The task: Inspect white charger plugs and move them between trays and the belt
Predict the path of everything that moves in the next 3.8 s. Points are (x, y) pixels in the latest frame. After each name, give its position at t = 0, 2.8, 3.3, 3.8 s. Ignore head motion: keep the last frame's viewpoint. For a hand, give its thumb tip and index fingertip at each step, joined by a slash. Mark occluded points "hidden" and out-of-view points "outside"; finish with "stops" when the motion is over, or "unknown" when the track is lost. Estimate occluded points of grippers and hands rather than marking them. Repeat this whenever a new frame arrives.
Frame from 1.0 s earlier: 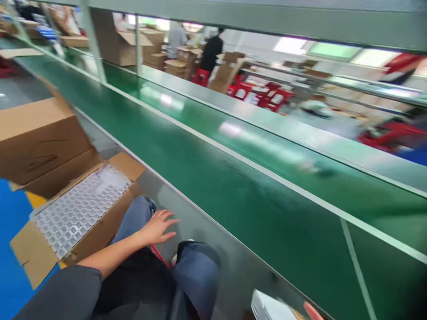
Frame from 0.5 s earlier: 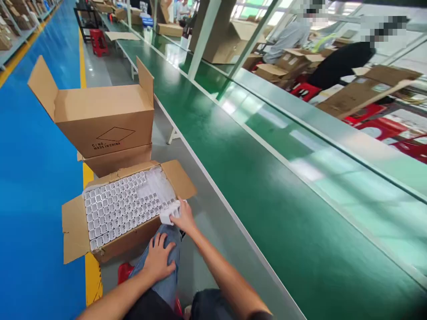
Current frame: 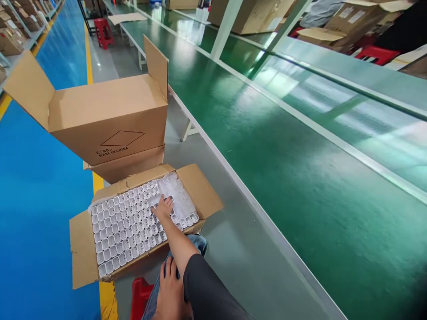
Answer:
left hand: (189, 293)/(188, 269) (204, 213)/(201, 205) unknown
right hand: (153, 208)/(164, 194) outside unknown

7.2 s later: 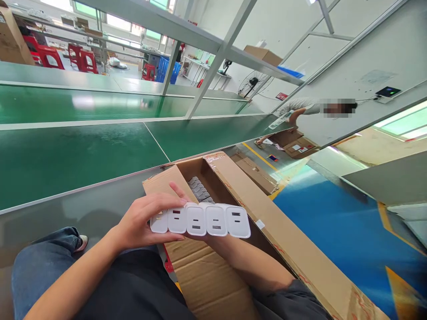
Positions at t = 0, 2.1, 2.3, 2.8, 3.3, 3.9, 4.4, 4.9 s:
row of white charger plugs: (198, 220) (190, 216) (190, 216) (179, 219) (16, 284) outside outside outside
left hand: (186, 241)/(187, 207) (170, 235)/(174, 195) (161, 237)/(159, 197) (140, 228)/(149, 208) (52, 271)/(51, 259) (30, 286)/(32, 280) (24, 292)/(26, 287) (30, 290)/(33, 282)

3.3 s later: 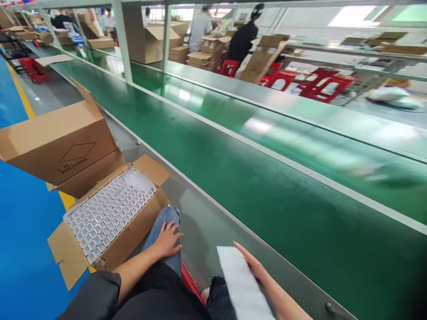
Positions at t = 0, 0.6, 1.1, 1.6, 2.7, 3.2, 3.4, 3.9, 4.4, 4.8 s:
row of white charger plugs: (188, 251) (135, 178) (134, 182) (127, 188) hidden hidden hidden hidden hidden hidden
left hand: (183, 249)/(186, 239) (166, 232)/(168, 228) (162, 229)/(163, 227) (162, 230)/(165, 227) (161, 226)/(164, 224) (160, 227)/(163, 224) (160, 227)/(163, 224) (160, 228)/(162, 226) (161, 228)/(162, 228) (167, 224)/(170, 222)

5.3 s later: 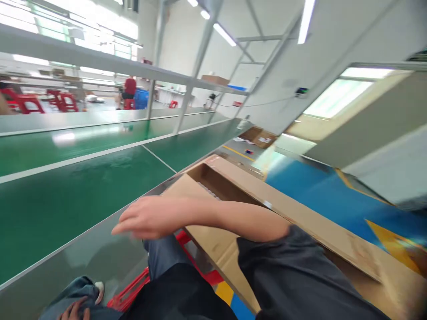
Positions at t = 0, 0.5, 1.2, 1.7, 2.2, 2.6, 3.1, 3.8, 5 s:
row of white charger plugs: hidden hidden (224, 200) (222, 172) (184, 214) (98, 310) (109, 292) (113, 291) (109, 291)
right hand: (132, 237)/(117, 242) (242, 228)/(240, 225) (230, 209)/(218, 207) (224, 184)/(217, 171) unknown

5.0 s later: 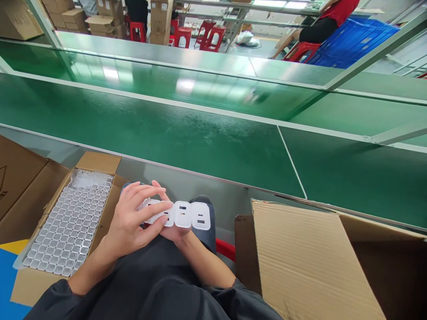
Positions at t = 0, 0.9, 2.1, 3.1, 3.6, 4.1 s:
row of white charger plugs: (175, 214) (173, 214) (134, 202) (81, 180) stops
left hand: (161, 211)/(170, 206) (162, 222)/(171, 226) (99, 214)/(97, 211) (103, 235)/(97, 229) stops
right hand: (179, 200)/(151, 181) (175, 203)/(152, 183) (130, 200)/(134, 186) (78, 189)/(78, 176) (79, 190)/(83, 178) (79, 186)/(80, 179)

